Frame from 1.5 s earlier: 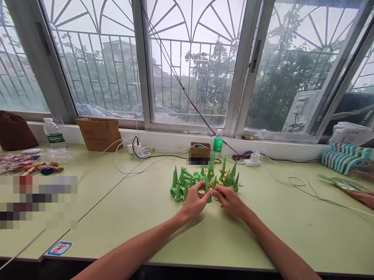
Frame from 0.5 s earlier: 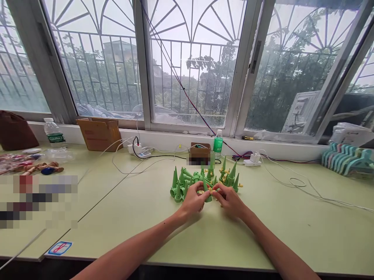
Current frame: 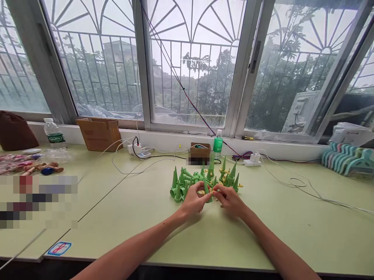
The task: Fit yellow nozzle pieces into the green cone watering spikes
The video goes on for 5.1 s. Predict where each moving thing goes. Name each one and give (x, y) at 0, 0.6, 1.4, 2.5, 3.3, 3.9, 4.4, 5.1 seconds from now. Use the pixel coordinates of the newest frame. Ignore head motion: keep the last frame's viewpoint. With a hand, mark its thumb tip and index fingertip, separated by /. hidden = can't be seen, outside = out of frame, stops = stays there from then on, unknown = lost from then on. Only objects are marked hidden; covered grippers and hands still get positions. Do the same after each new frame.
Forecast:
left hand: (215, 192)/(210, 191) (215, 192)/(211, 192) (215, 191)/(209, 191) (215, 192)/(209, 192) (215, 193)/(209, 193) (215, 193)/(210, 194) (215, 197)/(212, 194) (213, 202)/(214, 190)

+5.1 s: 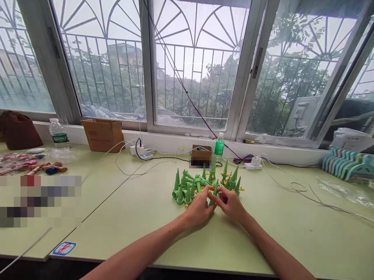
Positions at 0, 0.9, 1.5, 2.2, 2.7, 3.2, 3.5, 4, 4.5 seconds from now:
green cone watering spike: (214, 195) (215, 202) (217, 201) (216, 198) (218, 199) (216, 197) (220, 185) (222, 165) (219, 171)
left hand: (215, 205)/(216, 193) (214, 200)/(214, 199) (213, 198)/(214, 199) (213, 200)/(214, 203) (213, 202)/(214, 205) (215, 205)/(217, 207) (215, 207)/(219, 208) stops
right hand: (213, 196)/(216, 198) (217, 193)/(226, 203) (218, 193)/(219, 199) (216, 192)/(222, 199) (217, 191)/(224, 200) (218, 190)/(223, 199) (225, 180)/(224, 182) (225, 157)/(225, 162) (219, 167)/(219, 173)

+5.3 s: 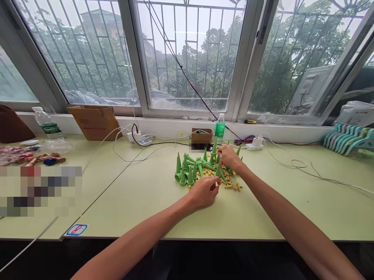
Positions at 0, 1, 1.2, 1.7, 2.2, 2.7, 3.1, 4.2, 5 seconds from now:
left hand: (217, 187)/(221, 189) (217, 188)/(221, 189) (217, 188)/(221, 189) (218, 188)/(221, 190) (217, 188)/(221, 189) (216, 187)/(220, 188) (216, 186)/(220, 187) (214, 178)/(216, 174) (213, 178)/(215, 177)
right hand: (217, 154)/(221, 159) (218, 156)/(220, 159) (217, 156)/(219, 159) (218, 148)/(218, 155) (223, 160)/(220, 156) (220, 163)/(218, 160) (220, 162)/(220, 159) (214, 166)/(218, 173) (213, 167)/(217, 173)

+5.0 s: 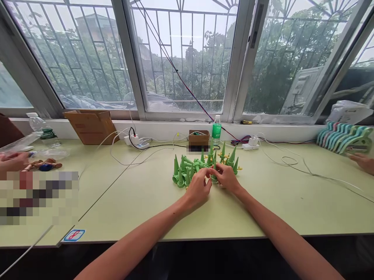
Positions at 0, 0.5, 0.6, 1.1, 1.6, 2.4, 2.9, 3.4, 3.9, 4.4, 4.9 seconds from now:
green cone watering spike: (214, 177) (214, 182) (213, 182) (212, 180) (206, 178) (205, 175) (208, 174) (208, 175) (208, 176) (208, 178) (207, 181)
yellow nozzle piece: hidden hidden hidden hidden (210, 174) (210, 173) (214, 174) (213, 177) (213, 178) (214, 180) hidden
left hand: (210, 179)/(212, 178) (213, 181)/(212, 181) (214, 181)/(213, 181) (213, 180)/(212, 179) (209, 175)/(207, 174) (209, 173)/(205, 176) (212, 176)/(209, 180) (213, 177)/(211, 179) (213, 178)/(211, 177) (212, 175)/(206, 171) (225, 198)/(220, 203)
right hand: (210, 169)/(214, 174) (210, 168)/(217, 179) (209, 169)/(217, 179) (212, 166)/(215, 178) (212, 168)/(211, 173) (212, 171)/(209, 175) (217, 175)/(214, 176) (217, 179)/(213, 178) (216, 180)/(212, 179) (216, 182)/(214, 183) (216, 184)/(211, 183)

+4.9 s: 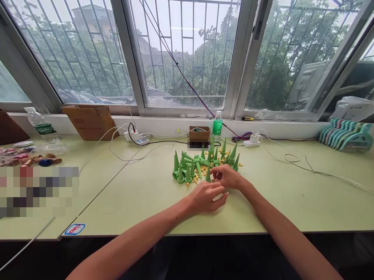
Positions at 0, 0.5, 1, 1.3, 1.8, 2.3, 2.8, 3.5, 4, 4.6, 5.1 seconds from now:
left hand: (225, 194)/(220, 199) (228, 205)/(222, 209) (230, 206)/(223, 210) (230, 206)/(226, 209) (240, 207)/(246, 201) (244, 196)/(237, 190) (213, 196)/(208, 199) (199, 198)/(202, 191) (199, 191)/(204, 188) (197, 185)/(203, 188) (198, 177)/(205, 178)
right hand: (216, 181)/(211, 179) (217, 180)/(210, 177) (216, 184)/(210, 179) (213, 178)/(211, 173) (225, 156)/(222, 154) (225, 156)/(224, 151) (222, 167)/(218, 162) (222, 165)/(219, 164) (221, 165)/(218, 165) (219, 166)/(217, 166) (218, 166)/(215, 167)

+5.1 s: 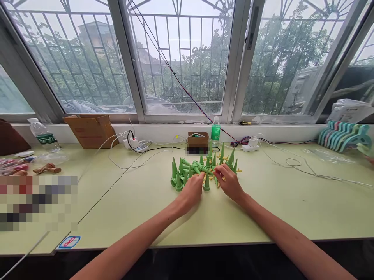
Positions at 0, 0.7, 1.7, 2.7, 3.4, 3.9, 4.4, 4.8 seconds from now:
yellow nozzle piece: (204, 178) hidden (212, 180) (210, 178) (204, 181) (203, 183) (202, 182) (200, 180)
left hand: (197, 184)/(204, 184) (206, 179)/(207, 180) (213, 183)/(213, 186) (208, 180)/(209, 178) (209, 180)/(208, 175) (209, 181)/(210, 181) (209, 179)/(209, 183) (209, 175)/(206, 180)

